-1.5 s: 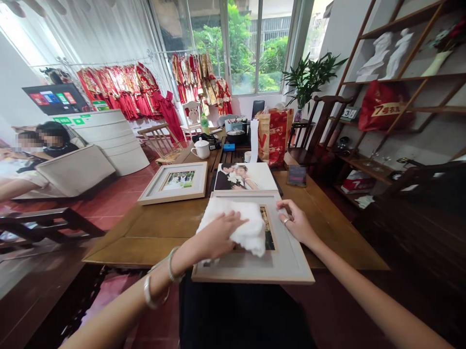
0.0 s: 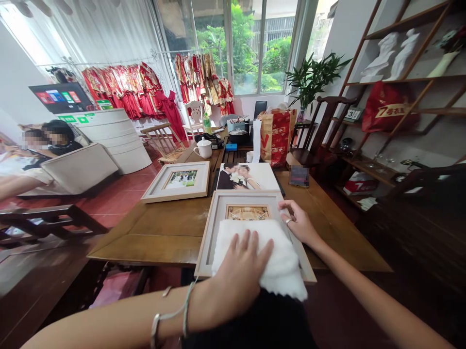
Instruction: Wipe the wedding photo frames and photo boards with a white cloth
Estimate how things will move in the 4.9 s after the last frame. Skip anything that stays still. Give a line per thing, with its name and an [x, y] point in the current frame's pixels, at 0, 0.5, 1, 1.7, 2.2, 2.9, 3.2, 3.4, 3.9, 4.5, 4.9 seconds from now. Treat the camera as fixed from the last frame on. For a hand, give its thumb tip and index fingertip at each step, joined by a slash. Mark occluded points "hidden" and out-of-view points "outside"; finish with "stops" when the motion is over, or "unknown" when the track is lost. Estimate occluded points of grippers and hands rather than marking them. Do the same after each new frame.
white cloth: [258, 255] [249, 209] [284, 286] [252, 210] [260, 222] [249, 204] [257, 221] [275, 281] [244, 202] [245, 275] [232, 205]
left hand: [253, 279]/[272, 244] [249, 223]/[261, 205] [287, 325]/[310, 288] [250, 219]/[266, 208] [260, 232]/[267, 225] [248, 214]/[262, 196] [255, 234]/[265, 221] [281, 301]/[292, 276] [244, 211]/[257, 197] [252, 279]/[264, 266] [233, 212]/[247, 202]

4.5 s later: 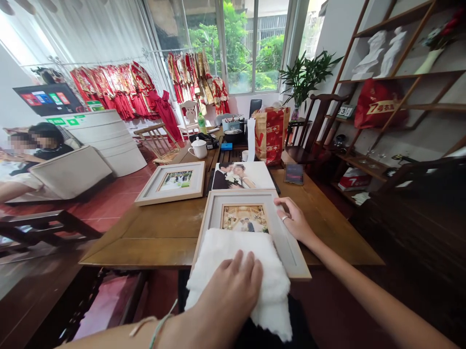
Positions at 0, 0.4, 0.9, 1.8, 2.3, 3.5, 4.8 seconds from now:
white cloth: [239, 276] [226, 205] [229, 265] [221, 208] [213, 278] [223, 246] [231, 210]
left hand: [245, 280]/[258, 266] [227, 212]/[241, 202] [228, 280]/[249, 254] [215, 223]/[232, 206] [200, 305]/[225, 260] [213, 271]/[235, 236] [233, 226]/[242, 203]

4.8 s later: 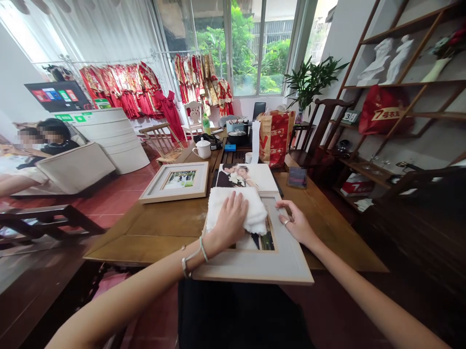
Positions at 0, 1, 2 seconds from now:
white cloth: [237, 209] [252, 213] [268, 259]
left hand: [239, 225]/[247, 203] [254, 228]/[264, 214] [264, 282]/[294, 261]

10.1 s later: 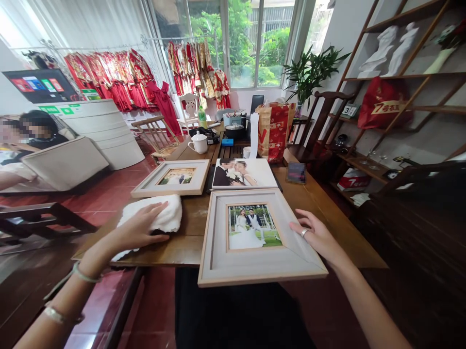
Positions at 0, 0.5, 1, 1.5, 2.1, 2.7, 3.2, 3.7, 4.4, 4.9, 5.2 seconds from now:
white cloth: [150, 219] [139, 220] [225, 239] [233, 205] [250, 260] [241, 225] [237, 232] [225, 241] [224, 204] [231, 287] [233, 232]
left hand: [166, 234]/[168, 205] [137, 226]/[147, 222] [209, 263]/[237, 217] [222, 222]/[239, 194] [228, 285]/[257, 235] [228, 247]/[246, 213] [229, 250]/[247, 214] [224, 263]/[245, 225] [224, 220]/[239, 194] [222, 320]/[252, 253] [234, 250]/[247, 214]
right hand: [291, 221]/[293, 210] [290, 221]/[289, 209] [296, 222]/[294, 203] [295, 223]/[293, 202] [296, 224]/[295, 203] [294, 224]/[292, 206] [291, 225]/[285, 208] [289, 224]/[281, 214] [289, 230]/[274, 216] [291, 231]/[275, 214] [291, 231]/[276, 211]

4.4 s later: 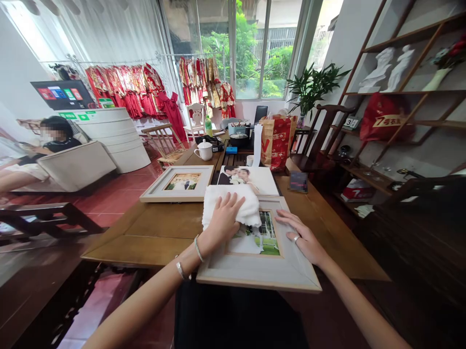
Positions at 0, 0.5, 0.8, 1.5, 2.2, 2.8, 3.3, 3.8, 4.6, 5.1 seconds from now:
white cloth: [232, 206] [237, 267] [238, 228] [245, 271] [237, 199] [228, 285] [238, 202] [276, 282] [259, 206] [278, 279]
left hand: [229, 222]/[243, 199] [226, 309]/[254, 253] [237, 250]/[251, 217] [227, 314]/[260, 256] [237, 210]/[245, 192] [236, 309]/[251, 268] [238, 217]/[250, 195] [290, 318]/[308, 277] [254, 221]/[277, 210] [287, 318]/[312, 277]
right hand: [288, 234]/[274, 220] [290, 235]/[275, 219] [291, 235]/[277, 216] [291, 234]/[277, 217] [289, 235]/[276, 218] [290, 235]/[277, 217] [288, 234]/[276, 215] [286, 226]/[278, 211] [287, 230]/[283, 219] [290, 224]/[282, 214]

